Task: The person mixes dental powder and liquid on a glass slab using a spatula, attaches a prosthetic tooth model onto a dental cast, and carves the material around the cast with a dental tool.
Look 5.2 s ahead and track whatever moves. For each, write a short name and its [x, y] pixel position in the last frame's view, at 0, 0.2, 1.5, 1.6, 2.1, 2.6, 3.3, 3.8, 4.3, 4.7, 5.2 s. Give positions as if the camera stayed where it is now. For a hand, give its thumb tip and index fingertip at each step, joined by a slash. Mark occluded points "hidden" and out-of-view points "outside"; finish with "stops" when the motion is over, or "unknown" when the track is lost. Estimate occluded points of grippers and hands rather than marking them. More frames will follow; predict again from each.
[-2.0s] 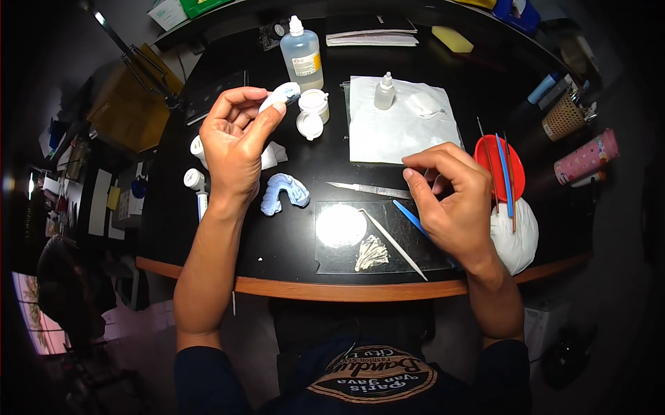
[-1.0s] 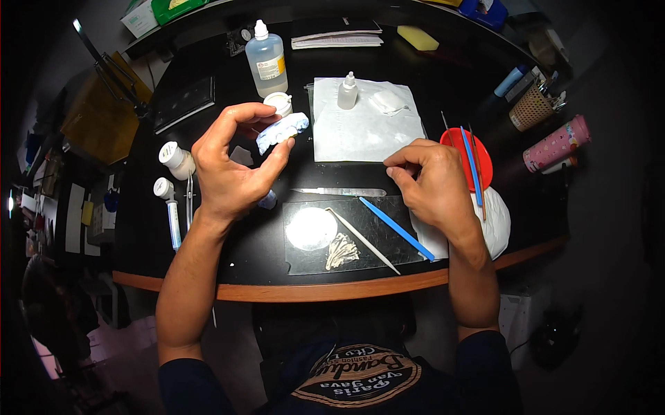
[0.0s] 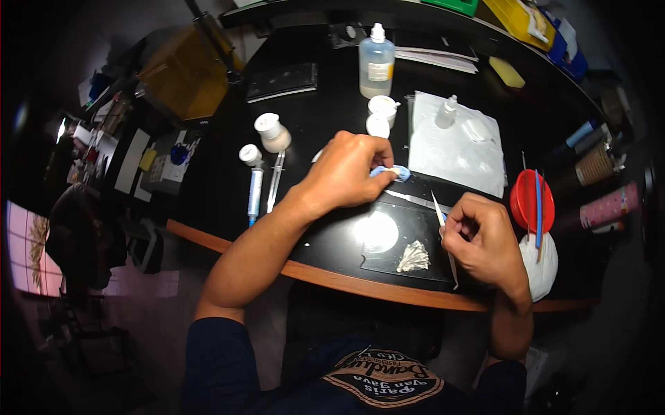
small light-blue partial dental cast: [391, 173] [377, 165] [384, 170] stops
ivory prosthetic tooth bridge: [392, 169] [374, 160] [385, 166] stops
white double-ended carving tool: [445, 234] [484, 201] [500, 293] [500, 293] [502, 295] [501, 290] [512, 300] [506, 299] [507, 304] [494, 303] [500, 302]
blue plastic mixing spatula: [465, 241] [465, 241] [453, 225] [458, 220] [489, 215] stops
small folded white tissue: [499, 255] [499, 255] [506, 294] [506, 293] [514, 276] [521, 259] [514, 253] [517, 256] [514, 261] [519, 260] [522, 262]
left hand: [391, 170]/[385, 160] [374, 160]/[366, 153] [485, 263]/[493, 259] [484, 264]/[492, 260] [482, 266]/[482, 266] [484, 276]/[481, 266] [481, 262]/[487, 264] [483, 264]/[492, 264] [483, 264]/[488, 259] stops
right hand: [446, 227]/[453, 225] [480, 179]/[479, 188] [503, 287]/[499, 288] [504, 285]/[500, 286] [506, 289]/[504, 287] [508, 288]/[509, 286] [518, 298]/[518, 293] [510, 296]/[511, 291] [506, 295]/[507, 289] [490, 301]/[495, 295] [493, 305]/[499, 298]

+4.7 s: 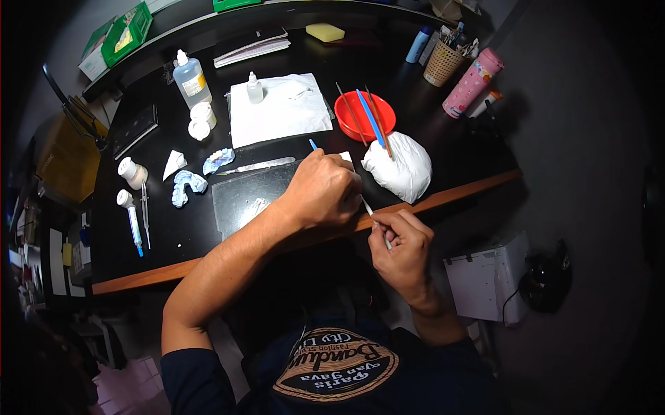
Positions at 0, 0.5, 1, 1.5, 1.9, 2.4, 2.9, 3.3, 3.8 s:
white double-ended carving tool: [376, 222] [380, 217] [413, 134] [359, 103] [357, 117] stops
small folded white tissue: [348, 163] [347, 163] [354, 190] [357, 189] [357, 193] [354, 194] [348, 183] stops
left hand: [352, 196]/[349, 191] [353, 195]/[348, 191] [359, 194]/[361, 180] [344, 195]/[345, 185] [342, 191]/[342, 182] [343, 178]/[335, 174] [347, 177]/[334, 176] [222, 132]/[206, 143] [217, 165]/[208, 157]
right hand: [375, 223]/[375, 215] [380, 225]/[380, 216] [413, 136]/[415, 131] [364, 98]/[366, 98] [368, 98]/[370, 99] [395, 116]/[397, 117] [382, 97]/[382, 96] [290, 108]/[288, 101] [261, 154]/[257, 148]

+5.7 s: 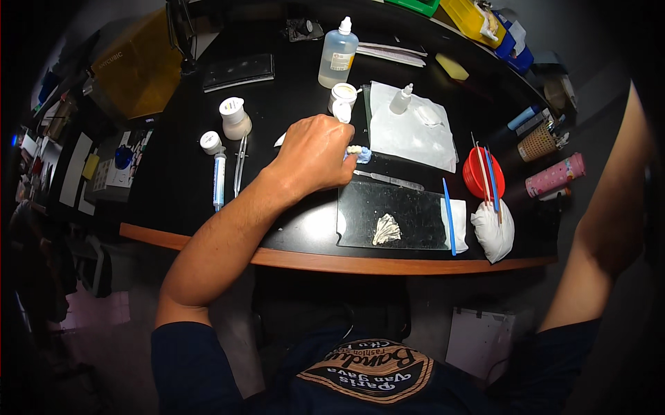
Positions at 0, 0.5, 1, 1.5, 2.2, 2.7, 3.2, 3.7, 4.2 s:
small light-blue partial dental cast: [357, 155] [357, 155] [357, 155] [386, 163] [393, 165] [393, 163] [436, 135] [410, 151] [392, 151]
ivory prosthetic tooth bridge: [354, 149] [354, 149] [354, 149] [387, 158] [393, 159] [386, 146] [369, 194] stops
left hand: [347, 154]/[340, 138] [348, 155]/[340, 139] [350, 146]/[343, 139] [373, 169]/[376, 154] [378, 169]/[387, 156] [378, 156]/[381, 145] [358, 197]/[365, 187] [374, 177]/[373, 163] [381, 163]/[386, 148]

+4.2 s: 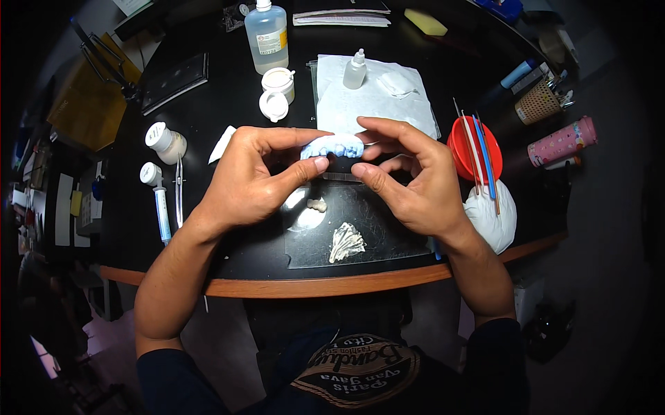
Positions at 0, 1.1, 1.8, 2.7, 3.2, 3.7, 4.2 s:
small light-blue partial dental cast: [332, 147] [314, 117] [337, 142] [331, 148] [325, 134] stops
flat-handled metal scalpel: [345, 177] [387, 128] [417, 157] [406, 171] [414, 164] [408, 167] [415, 178]
left hand: [326, 163]/[334, 138] [306, 132]/[315, 111] [331, 165]/[337, 129] [331, 170]/[329, 116] [324, 156]/[320, 103] stops
right hand: [359, 166]/[358, 133] [385, 141]/[391, 134] [365, 164]/[398, 131] [377, 159]/[383, 130] [382, 146]/[386, 124] [379, 152]/[383, 132] [377, 157]/[386, 145]

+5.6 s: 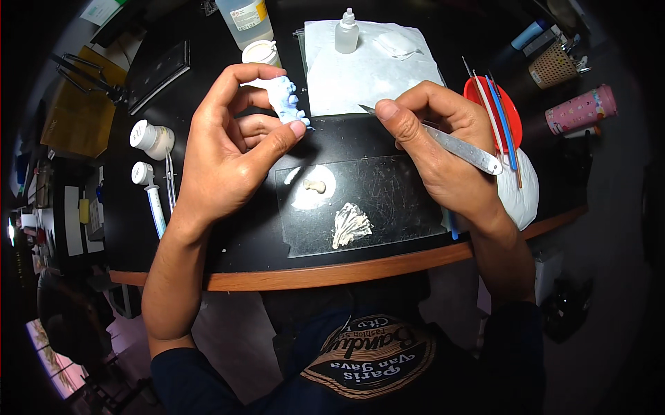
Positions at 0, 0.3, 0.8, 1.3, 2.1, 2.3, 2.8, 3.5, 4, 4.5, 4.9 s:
small light-blue partial dental cast: [288, 103] [283, 104] [296, 134] [290, 140] stops
flat-handled metal scalpel: [436, 138] [413, 134] [423, 132] [556, 232] [496, 264] [466, 264] [414, 243] [405, 234] [406, 235] [400, 235] [398, 236]
left hand: [300, 123]/[281, 74] [300, 123]/[277, 79] [308, 142]/[291, 124] [293, 146]/[291, 126] [302, 126]/[304, 115] [288, 121]/[290, 111] [279, 120]/[280, 110] [289, 131]/[290, 120] [293, 131]/[293, 121] [296, 188]/[300, 156] [290, 243]/[311, 186]
right hand: [374, 111]/[383, 119] [369, 127]/[374, 119] [382, 124]/[387, 111] [552, 230]/[559, 208] [477, 273]/[487, 251] [463, 325]/[462, 244] [421, 246]/[415, 226] [411, 244]/[403, 223] [410, 243]/[404, 223] [407, 244]/[399, 226] [404, 245]/[396, 226]

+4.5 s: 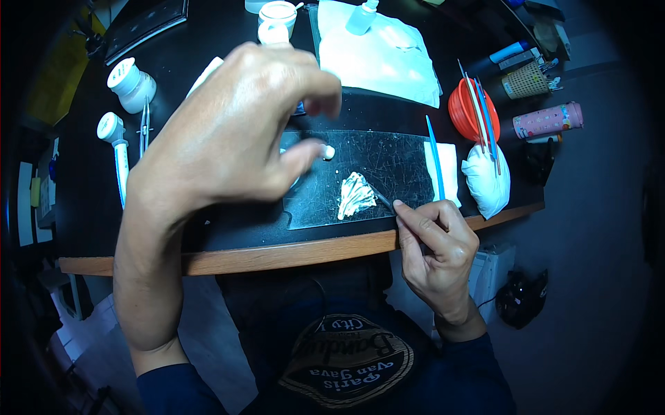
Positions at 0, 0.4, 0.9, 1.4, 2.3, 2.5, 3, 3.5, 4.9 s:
flat-handled metal scalpel: [396, 210] [394, 210] [388, 212] [378, 217] [377, 218] [376, 218] [376, 220] [382, 215] [394, 204]
small beige powder bottle with white cap: [131, 85] [131, 85] [131, 85] [131, 85] [131, 85] [131, 85] [131, 85] [131, 85] [238, 195]
left hand: [305, 148]/[320, 114] [281, 215]/[313, 152] [283, 214]/[312, 152] [283, 214]/[313, 148] [286, 208]/[317, 137] [286, 203]/[318, 135] [286, 203]/[321, 133] [263, 137]/[289, 76] [240, 199]/[245, 147]
right hand: [401, 220]/[398, 200] [398, 220]/[395, 200] [394, 223]/[390, 202] [386, 228]/[382, 207] [384, 226]/[378, 209] [384, 223]/[377, 207] [382, 225]/[376, 212] [388, 215]/[380, 203] [396, 204]/[389, 187]

